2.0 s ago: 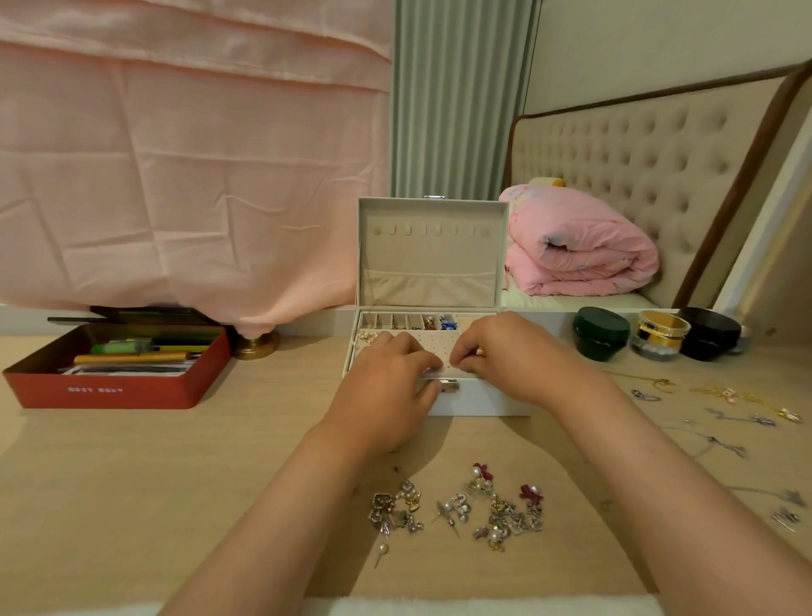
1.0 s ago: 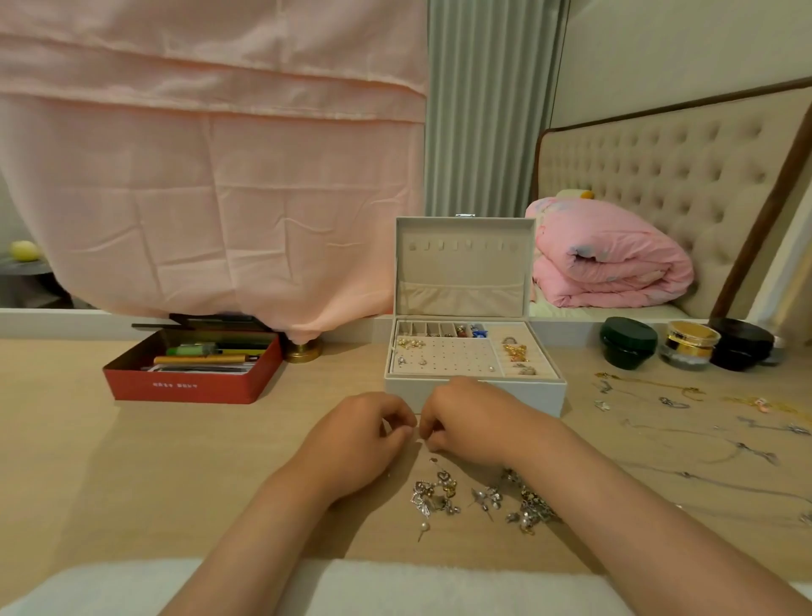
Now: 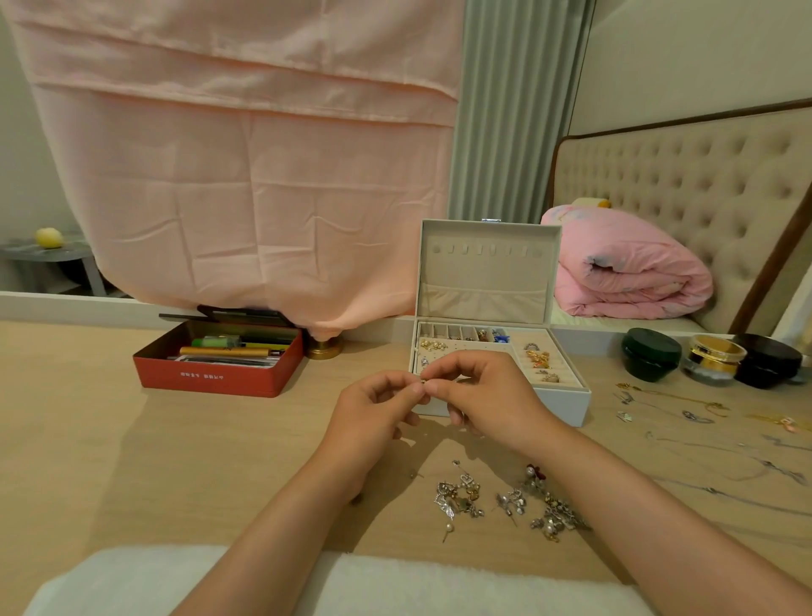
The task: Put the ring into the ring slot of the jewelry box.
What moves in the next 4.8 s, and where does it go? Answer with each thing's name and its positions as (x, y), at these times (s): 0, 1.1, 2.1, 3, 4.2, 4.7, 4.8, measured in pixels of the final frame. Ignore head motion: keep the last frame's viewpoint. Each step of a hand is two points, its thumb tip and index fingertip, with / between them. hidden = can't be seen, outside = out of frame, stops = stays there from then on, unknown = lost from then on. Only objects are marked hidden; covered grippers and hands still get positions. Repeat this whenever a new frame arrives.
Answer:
small silver stud earring: (422, 382) (471, 340) (456, 366) stops
small silver stud earring: (414, 474) (414, 474) (414, 474) (401, 457) (458, 333) (475, 344) (474, 351)
left hand: (419, 383)/(427, 382) (434, 347)/(440, 338) (445, 363)/(449, 349) (398, 442)/(404, 448) (458, 338)/(460, 343) (460, 347)/(462, 339) (457, 356)/(458, 347)
right hand: (428, 384)/(424, 378) (474, 341)/(466, 335) (466, 360)/(452, 361) (397, 452)/(393, 448) (463, 340)/(458, 333) (479, 343)/(472, 340) (478, 348)/(470, 347)

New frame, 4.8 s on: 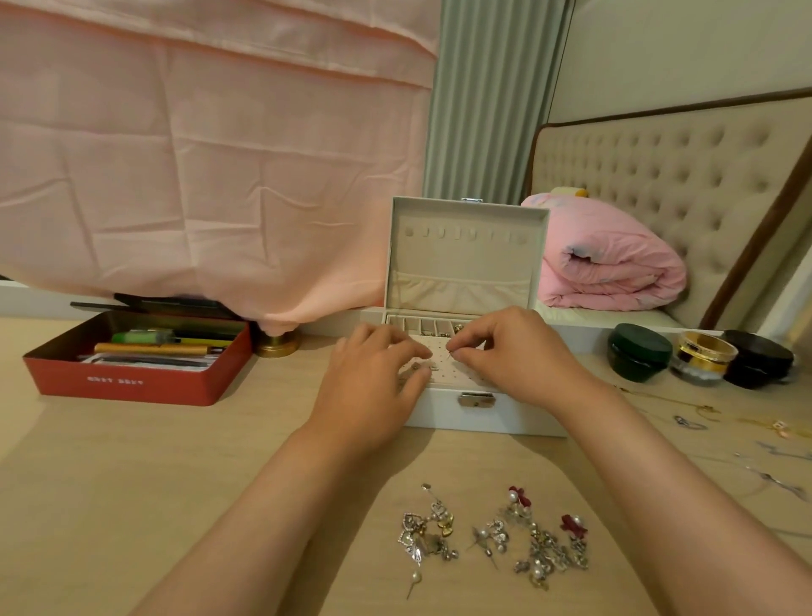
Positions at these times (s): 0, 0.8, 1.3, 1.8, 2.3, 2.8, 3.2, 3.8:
small silver stud earring: (450, 352) (441, 366) (446, 363) (446, 355) (418, 307) (447, 349) (440, 361) (437, 367)
left hand: (430, 359)/(431, 347) (428, 364)/(435, 353) (427, 363)/(436, 353) (385, 329)/(403, 317) (415, 312)/(419, 318) (427, 346)/(433, 336) (429, 363)/(437, 357) (428, 363)/(439, 356)
right hand: (454, 349)/(445, 347) (448, 362)/(439, 363) (451, 360)/(442, 363) (444, 352)/(445, 355) (421, 302)/(416, 299) (450, 351)/(443, 345) (444, 359)/(437, 356) (439, 359)/(438, 362)

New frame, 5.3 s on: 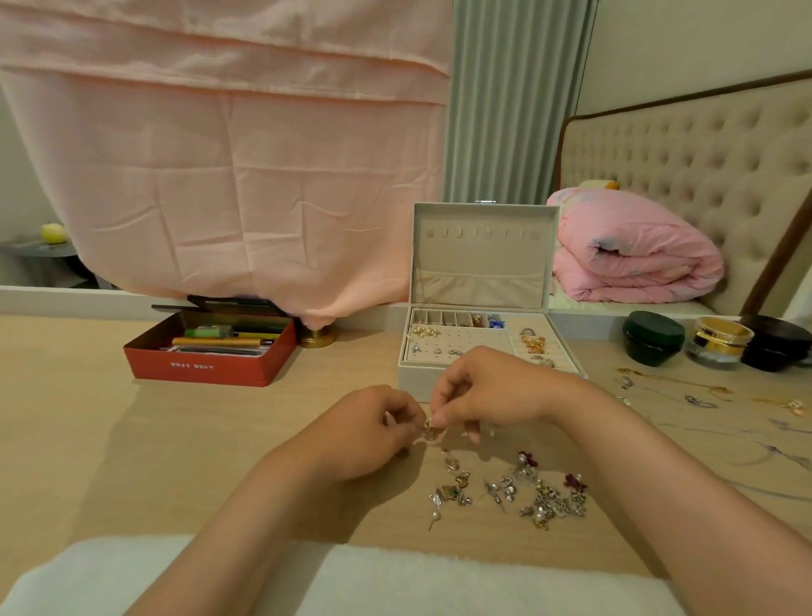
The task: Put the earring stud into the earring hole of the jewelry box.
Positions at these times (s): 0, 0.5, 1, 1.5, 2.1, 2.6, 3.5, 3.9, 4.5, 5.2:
silver openwork dangle earring: (429, 425) (426, 389) (442, 336) (462, 279) (455, 280) (452, 260) (451, 292) (451, 315) (449, 324) hidden
left hand: (418, 425)/(427, 428) (420, 402)/(429, 400) (434, 326)/(436, 326) (458, 278)/(455, 277) (424, 312)/(451, 313) (419, 267)/(434, 262) (424, 287)/(443, 282) (432, 308)/(444, 312) (441, 304)/(430, 313) (447, 313)/(451, 312)
right hand: (434, 423)/(436, 420) (430, 383)/(421, 376) (443, 334)/(441, 333) (461, 272)/(459, 272) (453, 269)/(451, 271) (451, 248)/(447, 253) (448, 279)/(446, 283) (445, 307)/(444, 305) (451, 315)/(443, 318) (471, 309)/(447, 312)

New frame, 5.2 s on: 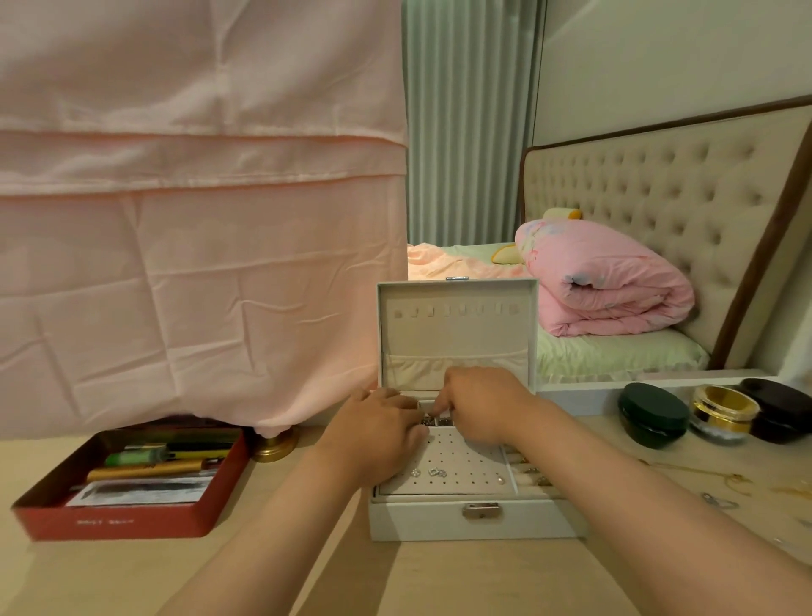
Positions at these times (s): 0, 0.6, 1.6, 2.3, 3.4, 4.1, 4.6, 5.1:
red bow pearl earring: hidden outside (512, 568) (450, 421) (437, 442) (438, 448) (441, 451) (443, 453)
left hand: (424, 419)/(429, 409) (437, 450)/(442, 430) (507, 584)/(510, 567) (457, 430)/(462, 418) (429, 442)/(436, 437) (426, 441)/(435, 437) (459, 463)/(459, 462) outside/(504, 607)
right hand: (451, 405)/(424, 408) (475, 439)/(456, 441) (518, 590)/(503, 570) (458, 412)/(448, 404) (445, 451)/(434, 440) (442, 445)/(431, 436) (487, 470)/(477, 477) outside

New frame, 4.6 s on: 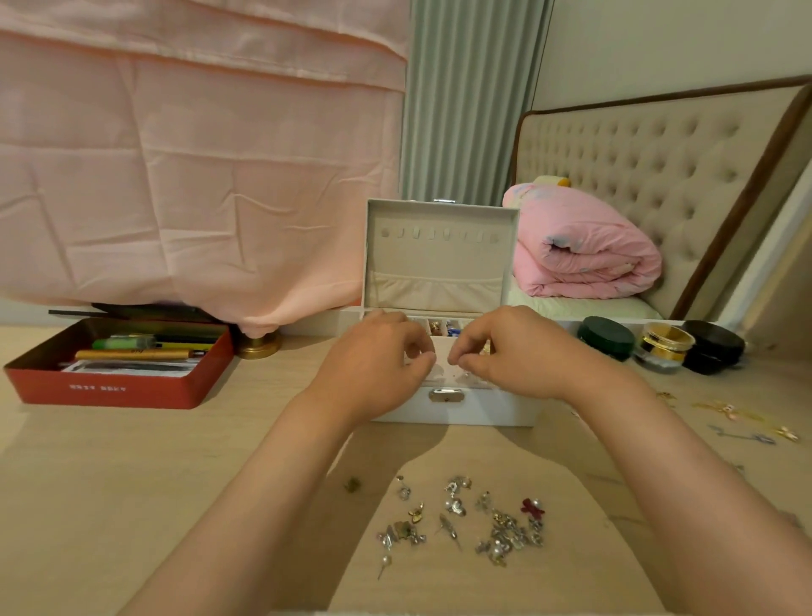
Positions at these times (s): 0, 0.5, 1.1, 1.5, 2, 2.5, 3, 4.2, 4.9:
gold and silver earring: (458, 484) (458, 484) (447, 477) (443, 457) (437, 408) (435, 407) (429, 411) (395, 317) hidden
left hand: (432, 351)/(432, 353) (464, 477)/(459, 465) (436, 474)/(438, 466) (434, 451)/(443, 436) (431, 424)/(432, 409) (428, 419)/(437, 397) (428, 407)/(432, 402) (381, 315)/(384, 308) (458, 459)/(463, 458)
right hand: (456, 357)/(447, 363) (482, 487)/(476, 480) (453, 487)/(439, 475) (448, 449)/(452, 459) (445, 410)/(446, 425) (443, 401)/(440, 423) (437, 412)/(419, 396) (397, 309)/(405, 325) (488, 502)/(465, 491)

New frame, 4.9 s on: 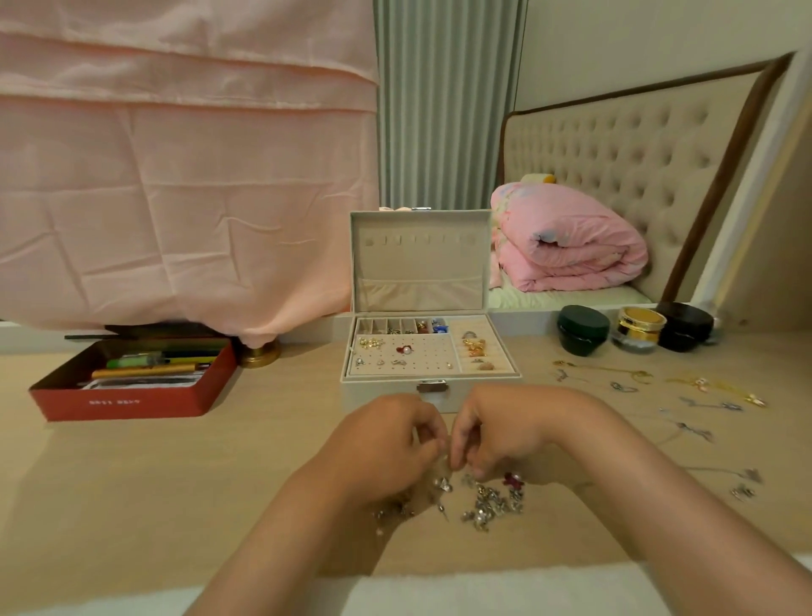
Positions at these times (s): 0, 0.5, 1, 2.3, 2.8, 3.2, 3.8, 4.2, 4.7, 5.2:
small silver crystal earring: (464, 475) (433, 426) (402, 369) hidden hidden hidden hidden hidden hidden hidden
red bow pearl earring: (513, 480) (513, 480) (513, 480) (513, 480) (505, 480) (464, 435) (424, 367) (408, 312) (416, 340) (411, 346)
left hand: (440, 439)/(445, 438) (441, 436)/(435, 419) (410, 370)/(403, 367) (419, 362)/(420, 360) (485, 457)/(482, 451) (473, 451)/(471, 433) (416, 370)/(428, 375) (398, 315)/(407, 319) (402, 345)/(411, 335) (398, 344)/(407, 338)
right hand: (470, 476)/(449, 468) (436, 428)/(433, 427) (402, 376)/(401, 367) (435, 378)/(430, 376) (510, 482)/(497, 471) (469, 433)/(461, 431) (427, 379)/(418, 358) (411, 319)/(405, 308) (419, 340)/(411, 332) (411, 343)/(401, 332)

